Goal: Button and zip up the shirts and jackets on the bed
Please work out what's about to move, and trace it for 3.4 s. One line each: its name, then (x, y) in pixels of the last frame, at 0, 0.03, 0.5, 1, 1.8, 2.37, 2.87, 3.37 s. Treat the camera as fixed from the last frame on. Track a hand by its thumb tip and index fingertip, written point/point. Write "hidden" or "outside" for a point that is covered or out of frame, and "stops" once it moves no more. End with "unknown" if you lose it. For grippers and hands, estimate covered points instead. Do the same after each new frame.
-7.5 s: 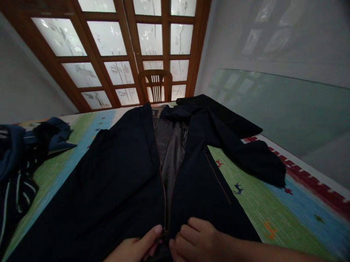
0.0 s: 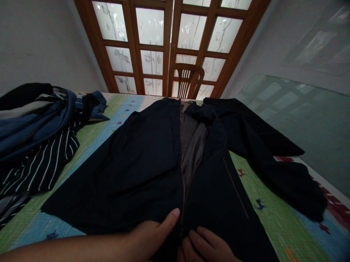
right hand: (192, 240)/(180, 247) (192, 240)/(180, 247) (190, 252)/(180, 250) (185, 254)/(175, 247) (186, 253)/(177, 248) (197, 250)/(182, 240) (188, 232)/(193, 241) (187, 229)/(193, 239)

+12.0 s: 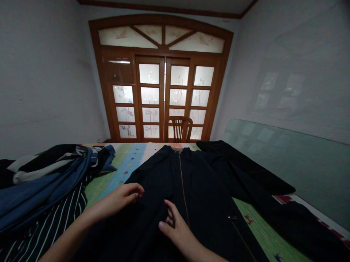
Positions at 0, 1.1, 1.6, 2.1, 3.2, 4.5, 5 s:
navy zip-up jacket: (180, 207) (179, 204) (183, 209) (173, 217) (165, 205) hidden (179, 210)
left hand: (140, 196)/(144, 196) (140, 175)/(140, 171) (136, 163)/(138, 166) (111, 184)/(114, 183) (101, 187)/(108, 179) unknown
right hand: (160, 226)/(159, 201) (192, 205)/(182, 214) outside/(179, 244) (221, 208)/(217, 216) (196, 207)/(192, 202) (226, 216)/(220, 219) unknown

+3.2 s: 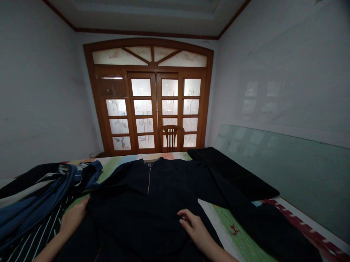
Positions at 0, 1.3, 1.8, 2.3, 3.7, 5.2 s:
navy zip-up jacket: (150, 221) hidden (167, 224) (165, 219) (151, 219) (144, 228)
right hand: (180, 221)/(176, 216) (209, 228)/(205, 231) unknown

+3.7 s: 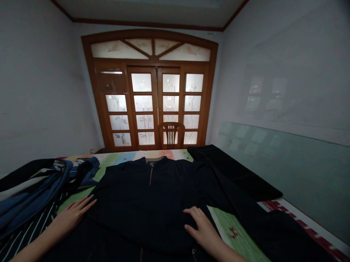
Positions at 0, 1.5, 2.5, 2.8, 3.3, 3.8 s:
navy zip-up jacket: (147, 218) (139, 228) (139, 228) (140, 223) (142, 220) (141, 218)
left hand: (81, 212)/(96, 202) (77, 227)/(79, 210) (81, 231)/(78, 222) (83, 227)/(76, 216) (86, 229)/(80, 219) (87, 228)/(87, 209)
right hand: (188, 227)/(182, 214) (194, 210)/(193, 197) (184, 217)/(183, 202) (190, 206)/(184, 199) (194, 190)/(192, 185) (183, 213)/(176, 199)

